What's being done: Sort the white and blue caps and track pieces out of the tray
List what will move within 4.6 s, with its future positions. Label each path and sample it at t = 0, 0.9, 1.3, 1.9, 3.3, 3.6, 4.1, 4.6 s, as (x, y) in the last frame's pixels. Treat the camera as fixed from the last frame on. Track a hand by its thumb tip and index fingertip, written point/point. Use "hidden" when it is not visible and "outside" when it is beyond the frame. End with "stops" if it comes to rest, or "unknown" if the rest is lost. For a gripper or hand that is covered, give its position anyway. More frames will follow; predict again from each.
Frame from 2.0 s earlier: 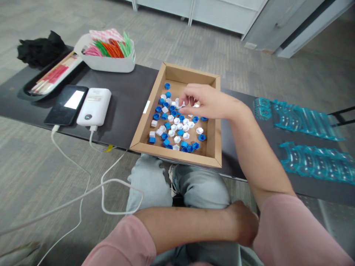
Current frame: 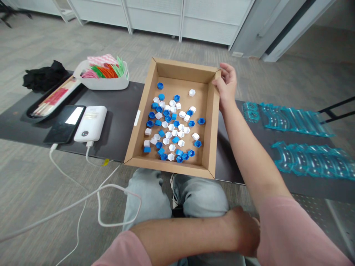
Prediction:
cardboard tray: (176, 118) (174, 122) (178, 127) stops
curved teal track piece: (283, 157) (283, 157) (283, 157) (283, 157) (273, 152) (211, 106) (200, 108) (200, 108)
right hand: (208, 75)/(212, 62) (199, 80)/(201, 75) (201, 82)/(205, 82) (279, 190)/(272, 175) (270, 165)/(255, 160) (216, 126)/(204, 126) (225, 118)/(218, 118) (281, 168)/(276, 163)

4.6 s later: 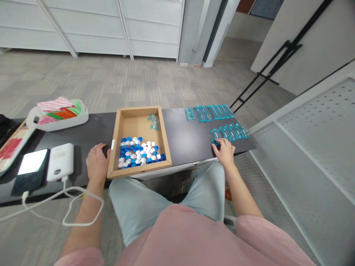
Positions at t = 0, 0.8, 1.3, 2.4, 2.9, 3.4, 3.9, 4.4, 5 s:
curved teal track piece: (216, 136) (135, 155) (137, 156) (137, 156) hidden hidden hidden hidden hidden
curved teal track piece: (224, 134) (224, 134) (224, 134) (156, 144) hidden hidden hidden hidden hidden
curved teal track piece: (231, 133) (231, 133) (231, 133) (231, 133) (230, 131) (216, 135) (158, 130) (156, 138) (151, 139)
right hand: (213, 144)/(211, 142) (144, 157)/(141, 162) (217, 141)/(216, 133) (159, 152)/(156, 153) (218, 139)/(216, 135) (215, 142)/(213, 138) (164, 138)/(161, 135) (179, 142)/(175, 142) (155, 135)/(154, 135)

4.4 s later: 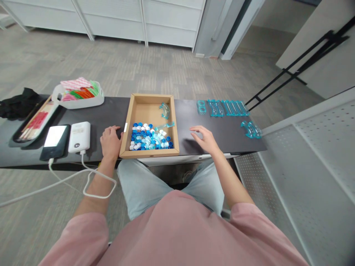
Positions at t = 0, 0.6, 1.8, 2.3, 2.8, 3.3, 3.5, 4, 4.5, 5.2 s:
curved teal track piece: (166, 126) (161, 127) (156, 123) stops
curved teal track piece: (248, 129) (248, 129) (248, 129) (248, 129) (248, 129) (248, 129) (248, 129) (243, 128) (214, 131) (144, 116)
short teal track piece: (201, 107) (201, 107) (197, 107) (163, 100) (143, 107) stops
right hand: (188, 132)/(184, 133) (165, 124)/(164, 124) (193, 109)/(196, 107) (164, 106)/(164, 102) (150, 110)/(148, 106) (190, 124)/(186, 120) (223, 127)/(221, 121) (241, 133)/(239, 130) (220, 133)/(214, 129) (163, 111)/(158, 107)

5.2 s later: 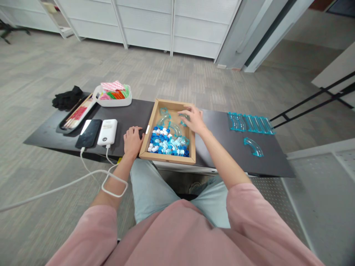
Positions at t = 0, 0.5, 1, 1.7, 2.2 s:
curved teal track piece: (254, 146) (248, 148) (180, 112) (178, 114) (178, 114)
forked teal track piece: (237, 123) (237, 123) (237, 123) (238, 121) (219, 133)
right hand: (182, 118)/(178, 114) (246, 148)/(245, 142) (183, 116)/(179, 110) (227, 127)/(231, 124) (220, 141)/(216, 134)

